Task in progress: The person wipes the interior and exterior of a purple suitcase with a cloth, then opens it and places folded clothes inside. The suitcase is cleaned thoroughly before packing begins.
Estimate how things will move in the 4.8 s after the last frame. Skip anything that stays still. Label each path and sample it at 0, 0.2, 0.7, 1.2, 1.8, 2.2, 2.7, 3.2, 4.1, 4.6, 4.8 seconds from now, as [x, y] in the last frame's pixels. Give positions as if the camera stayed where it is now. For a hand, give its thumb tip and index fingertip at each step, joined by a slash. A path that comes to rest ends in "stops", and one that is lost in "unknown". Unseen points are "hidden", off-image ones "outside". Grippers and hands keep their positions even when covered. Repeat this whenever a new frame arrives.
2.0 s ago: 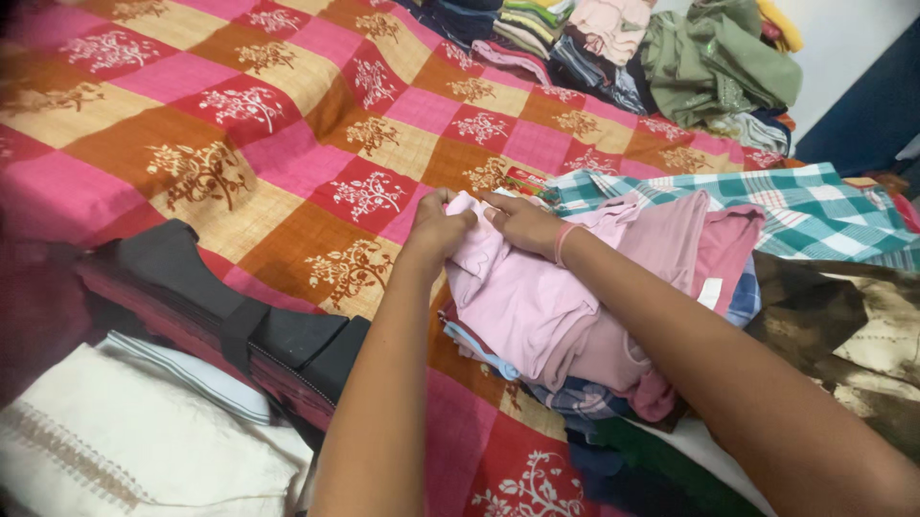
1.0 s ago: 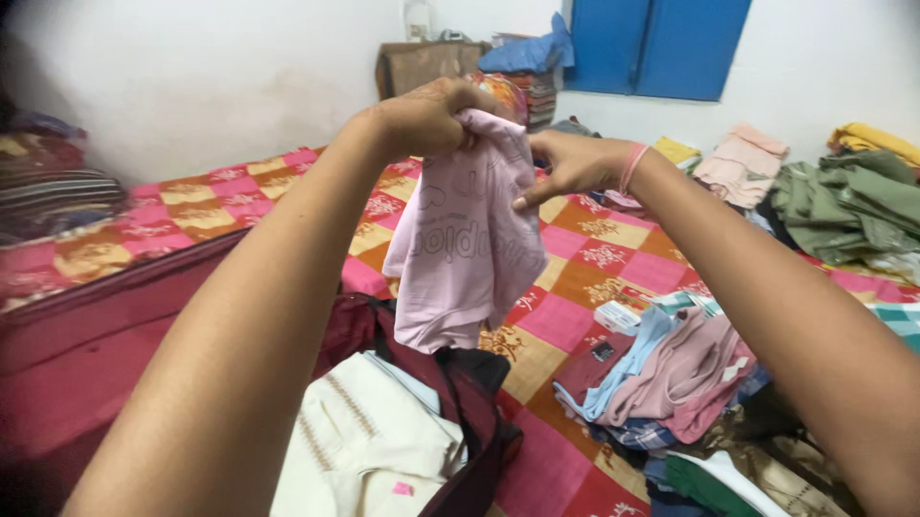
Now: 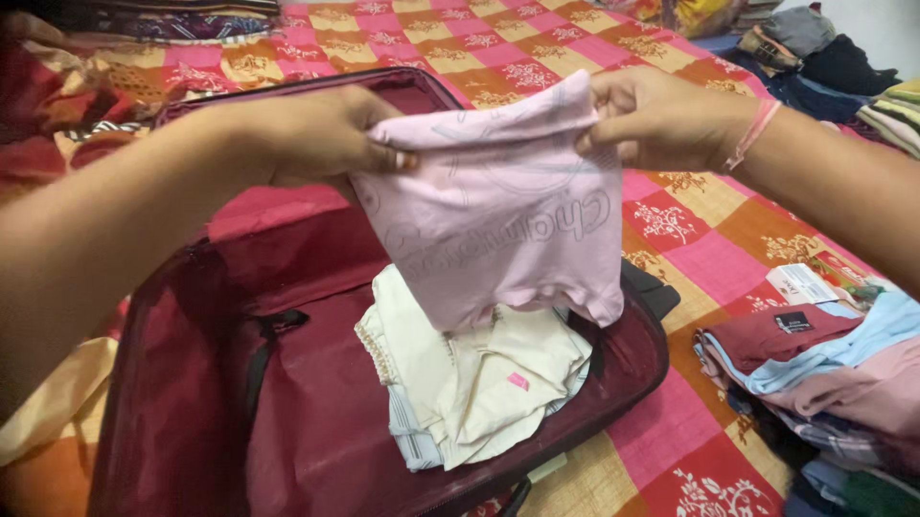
light pink Champion T-shirt: [503, 208] [500, 268] [446, 350] [417, 363] [411, 375] [421, 380] [477, 355] stops
maroon printed T-shirt: [773, 333] [773, 333] [773, 333] [773, 333] [773, 333] [773, 333] [773, 333] hidden hidden hidden [762, 188]
stack of blue, mauve and camouflage clothes: [848, 376] [848, 376] [848, 376] [848, 376] [848, 376] [848, 376] [848, 376] [848, 376] outside [844, 316] [783, 273]
left hand: [415, 171]/[423, 173] [421, 231]/[441, 245] [362, 284]/[367, 281] [393, 298]/[367, 268] [397, 324]/[370, 281] [418, 316]/[393, 272] [530, 268]/[511, 208] [745, 363]/[769, 278] [763, 387]/[774, 361] [748, 233]/[777, 215] [732, 225]/[760, 202]
right hand: [579, 148]/[551, 129] [584, 199]/[557, 193] [476, 269]/[471, 258] [416, 286]/[413, 259] [403, 309]/[404, 269] [420, 309]/[429, 268] [532, 255]/[538, 207] [719, 386]/[708, 305] [851, 413]/[833, 378] [841, 267]/[816, 219] [817, 255]/[803, 207]

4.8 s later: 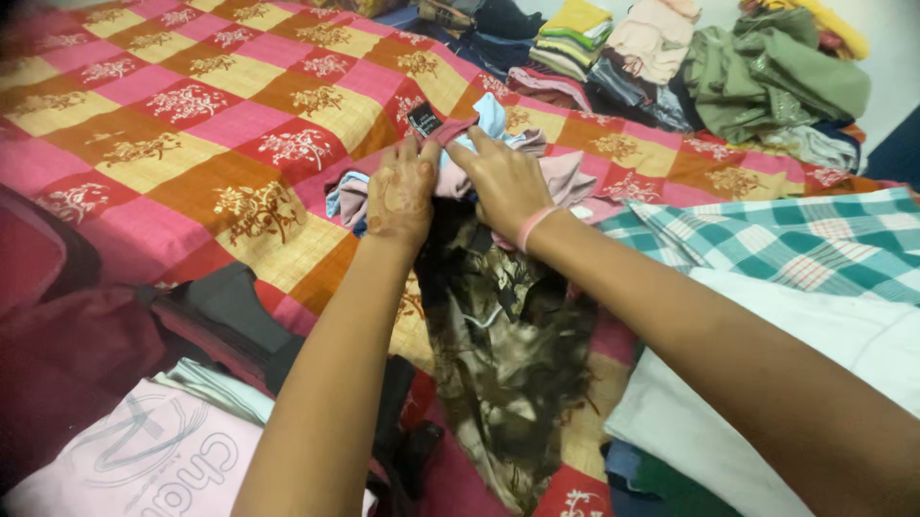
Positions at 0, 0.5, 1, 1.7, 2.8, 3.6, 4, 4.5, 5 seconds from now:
maroon printed T-shirt: [448, 134] [450, 257] [463, 286] [470, 281] [454, 239] [263, 177] [77, 237] outside outside
stack of blue, mauve and camouflage clothes: [474, 215] [524, 305] [500, 305] [500, 305] [500, 305] [500, 305] [500, 305] [500, 305] hidden
left hand: [423, 183]/[434, 153] [475, 345]/[479, 287] [442, 245]/[428, 233] [405, 257]/[399, 251] [411, 203]/[405, 200] [99, 123]/[88, 78] outside outside outside
right hand: [488, 190]/[454, 150] [502, 385]/[493, 313] [471, 242]/[486, 233] [439, 225]/[468, 212] [444, 188]/[444, 188] [227, 60]/[245, 64] [3, 152]/[11, 139] outside outside

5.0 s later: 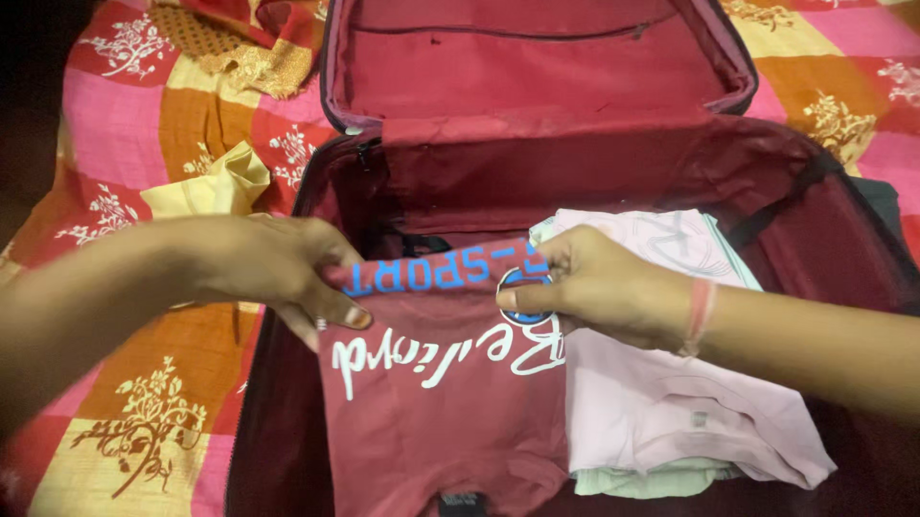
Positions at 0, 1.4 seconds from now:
maroon printed T-shirt: [446, 381] [426, 351]
black suitcase strap with buckle: [417, 244] [353, 145]
left hand: [360, 320]/[345, 313] [336, 148]/[337, 157]
right hand: [515, 301]/[502, 299] [353, 166]/[343, 163]

